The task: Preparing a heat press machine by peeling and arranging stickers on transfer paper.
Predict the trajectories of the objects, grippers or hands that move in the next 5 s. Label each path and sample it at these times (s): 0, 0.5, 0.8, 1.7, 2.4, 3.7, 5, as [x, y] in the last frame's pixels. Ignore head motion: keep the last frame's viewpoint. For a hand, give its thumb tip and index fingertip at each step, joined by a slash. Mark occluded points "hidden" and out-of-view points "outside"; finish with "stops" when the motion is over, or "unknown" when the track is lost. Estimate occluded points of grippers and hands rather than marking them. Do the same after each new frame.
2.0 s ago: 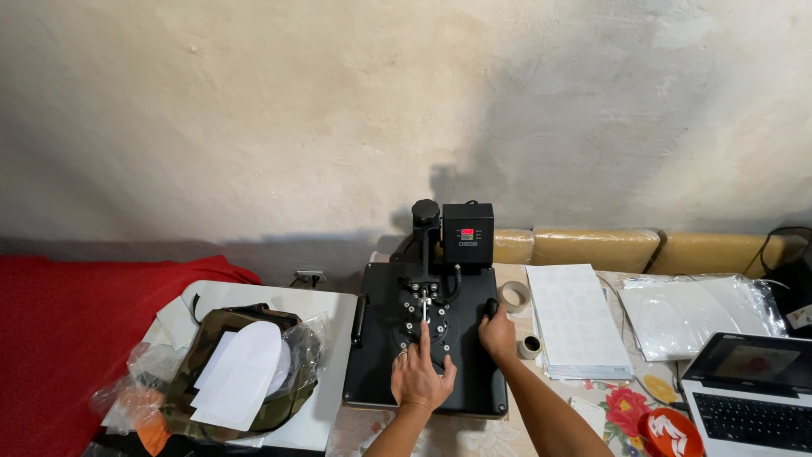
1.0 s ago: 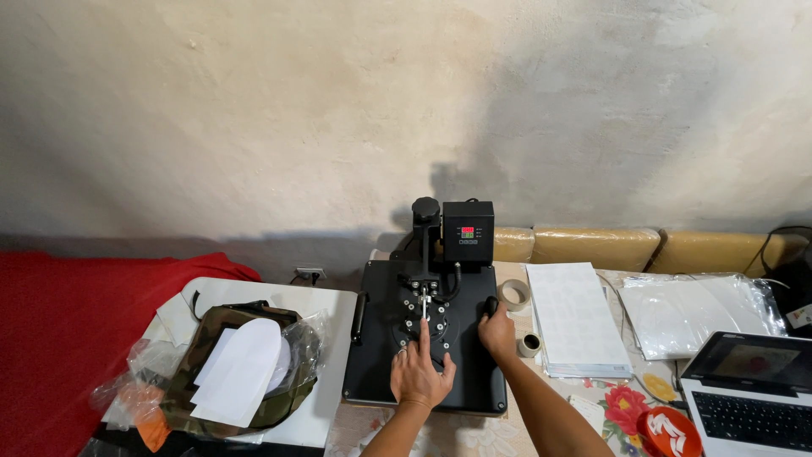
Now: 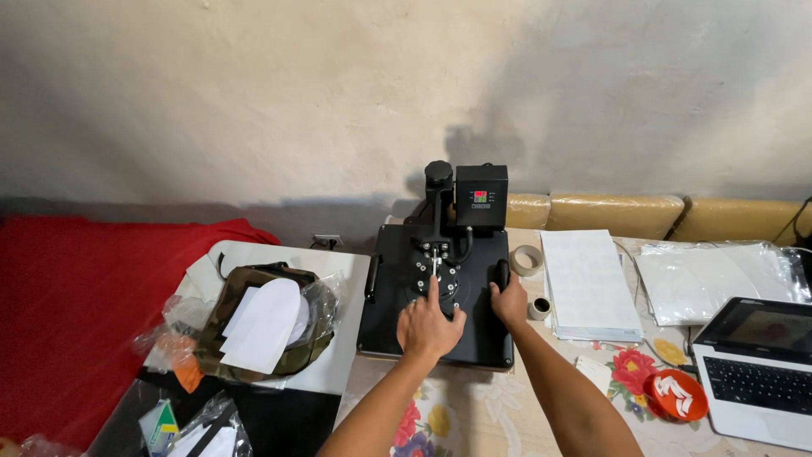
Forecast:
black swing-away heat press: [436, 286] [436, 286] [440, 288] [440, 280] [446, 274] [442, 288] [502, 260]
brown protective sheet: hidden hidden hidden hidden hidden [438, 369] [445, 333]
left hand: [458, 312]/[433, 278] [471, 338]/[444, 307] [464, 314]/[449, 300] [479, 211]/[446, 198] [476, 166]/[442, 176] [372, 264]/[369, 277] [461, 298]/[465, 310]
right hand: [492, 283]/[507, 273] [496, 297]/[515, 284] [498, 298]/[515, 286] [497, 297]/[513, 285] [510, 314]/[522, 303] [515, 376]/[512, 376] [528, 396]/[524, 394]

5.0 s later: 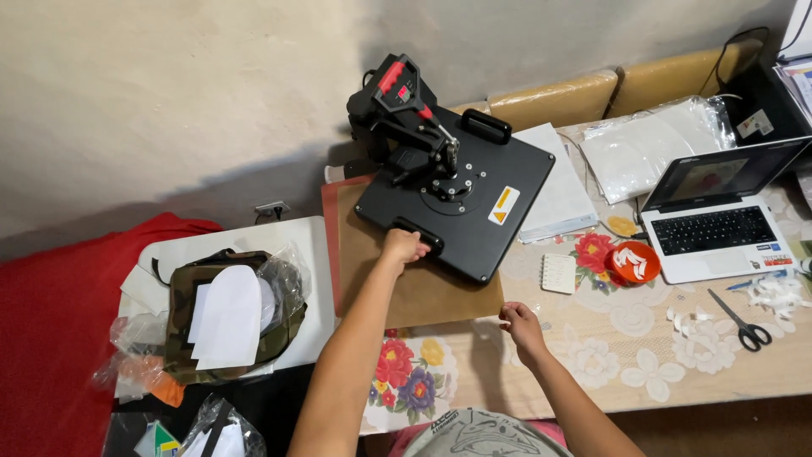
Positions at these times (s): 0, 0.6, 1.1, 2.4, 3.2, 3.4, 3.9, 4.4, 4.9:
black swing-away heat press: [450, 184] [460, 158] [456, 163] stops
brown protective sheet: [412, 273] [502, 310] [594, 360] [597, 350] [595, 390] [590, 382] [567, 343] [569, 347] [620, 404]
left hand: [418, 235]/[426, 246] [457, 208]/[458, 221] [386, 266]/[390, 273] [436, 381]/[433, 388] [430, 382]/[425, 375] [453, 414]/[438, 376] [485, 385]/[480, 365] [503, 339]/[516, 315] [487, 325]/[491, 316]
right hand: [504, 307]/[500, 307] [604, 357]/[594, 358] [724, 408]/[715, 411] [593, 409]/[590, 419] [678, 436]/[661, 433] [663, 401]/[662, 397] [622, 421]/[630, 415] [590, 431]/[589, 430] [721, 435]/[728, 422]

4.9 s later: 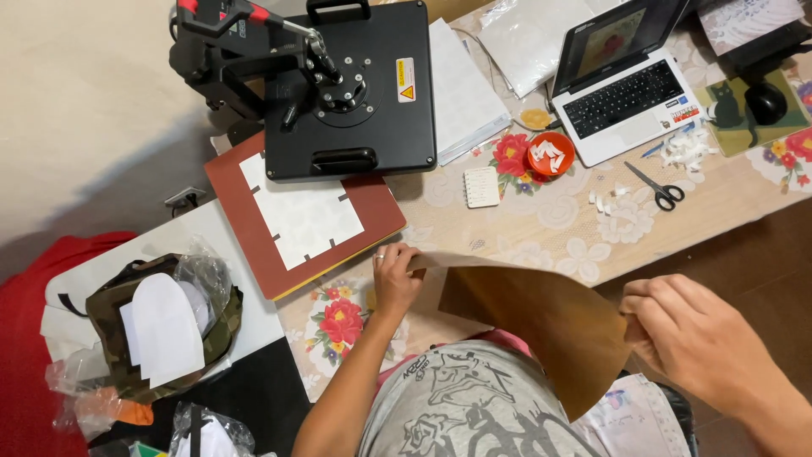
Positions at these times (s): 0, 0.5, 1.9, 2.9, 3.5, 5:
brown protective sheet: [533, 317] [503, 314] [438, 288] stops
white transfer paper: [302, 213] [302, 213] [302, 213] [285, 202] [285, 198] [298, 236]
left hand: [417, 263]/[418, 254] [371, 350]/[370, 345] [346, 350]/[347, 330] [289, 265]/[295, 266] [287, 257]/[299, 261] [329, 304]/[330, 300]
right hand: [624, 322]/[630, 308] [676, 323]/[675, 321] [518, 282]/[518, 276] [357, 280]/[361, 277] [329, 272]/[330, 264] [328, 303]/[330, 297]

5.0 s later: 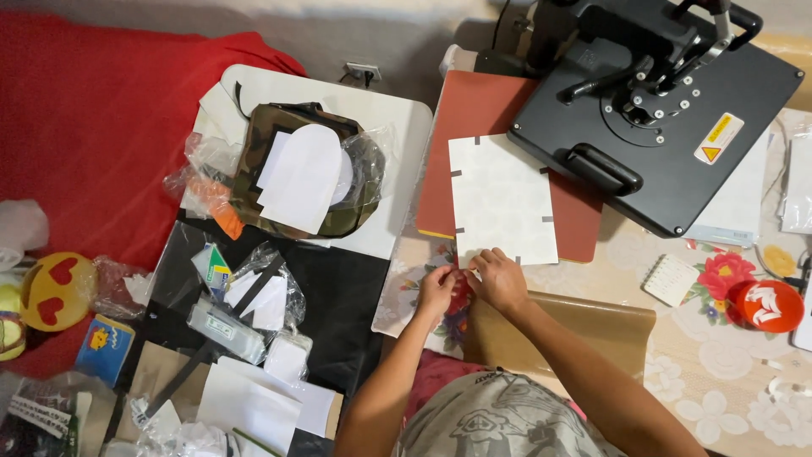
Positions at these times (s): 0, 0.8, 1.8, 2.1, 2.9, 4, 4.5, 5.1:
white transfer paper: [502, 203] [502, 203] [496, 202] [493, 200] [512, 214] [584, 205] [641, 227] [672, 239]
colorful printed sticker sheet: hidden hidden [462, 251] [460, 249] [461, 229] [450, 246] [457, 246] [461, 245]
left hand: [456, 270]/[455, 265] [460, 266]/[462, 263] [452, 264]/[455, 263] [443, 262]/[446, 261] [406, 274]/[409, 275] [405, 252]/[400, 228] [456, 201]/[458, 203] [462, 208]/[463, 209]
right hand: [467, 273]/[474, 270] [463, 270]/[468, 263] [477, 244]/[481, 243] [487, 231]/[491, 234] [559, 177]/[561, 178] [647, 135]/[650, 144] [690, 152]/[689, 163] [722, 169]/[719, 172]

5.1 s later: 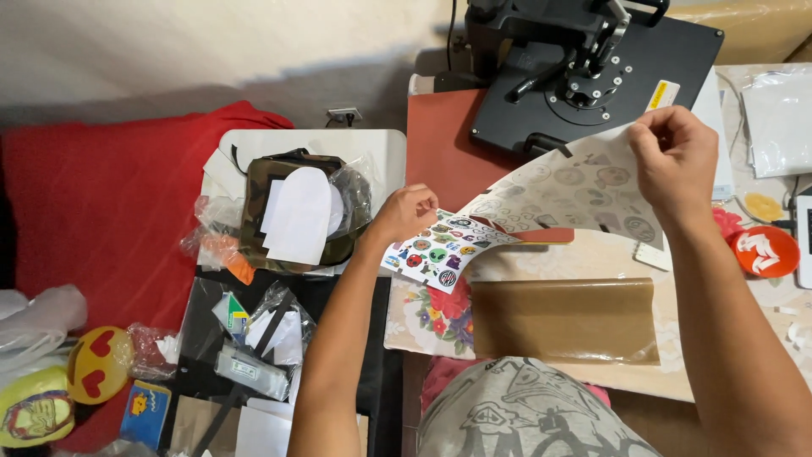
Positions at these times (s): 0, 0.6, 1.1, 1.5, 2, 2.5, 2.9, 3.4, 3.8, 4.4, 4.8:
white transfer paper: [571, 190] [644, 244] [599, 269] outside stops
colorful printed sticker sheet: [441, 248] [398, 239] [368, 208] [399, 233] [460, 247] [481, 237] [480, 224] [453, 177] [463, 159] [472, 159] [463, 159]
left hand: [432, 212]/[433, 213] [366, 214]/[366, 215] [250, 110]/[255, 124] [171, 99]/[172, 111] [218, 174]/[206, 178] [286, 165]/[274, 175] [261, 106]/[252, 116] [241, 89]/[239, 87] [240, 68]/[241, 76] [274, 70]/[278, 74] [280, 72]/[283, 71]
right hand: [637, 129]/[634, 132] [724, 209]/[722, 217] [600, 310]/[587, 326] [548, 232]/[503, 205] [575, 312]/[514, 249] [571, 301]/[527, 230] [603, 282]/[538, 218] [564, 271]/[529, 205] [596, 280]/[629, 197] [558, 303]/[569, 252] [547, 303]/[582, 231]

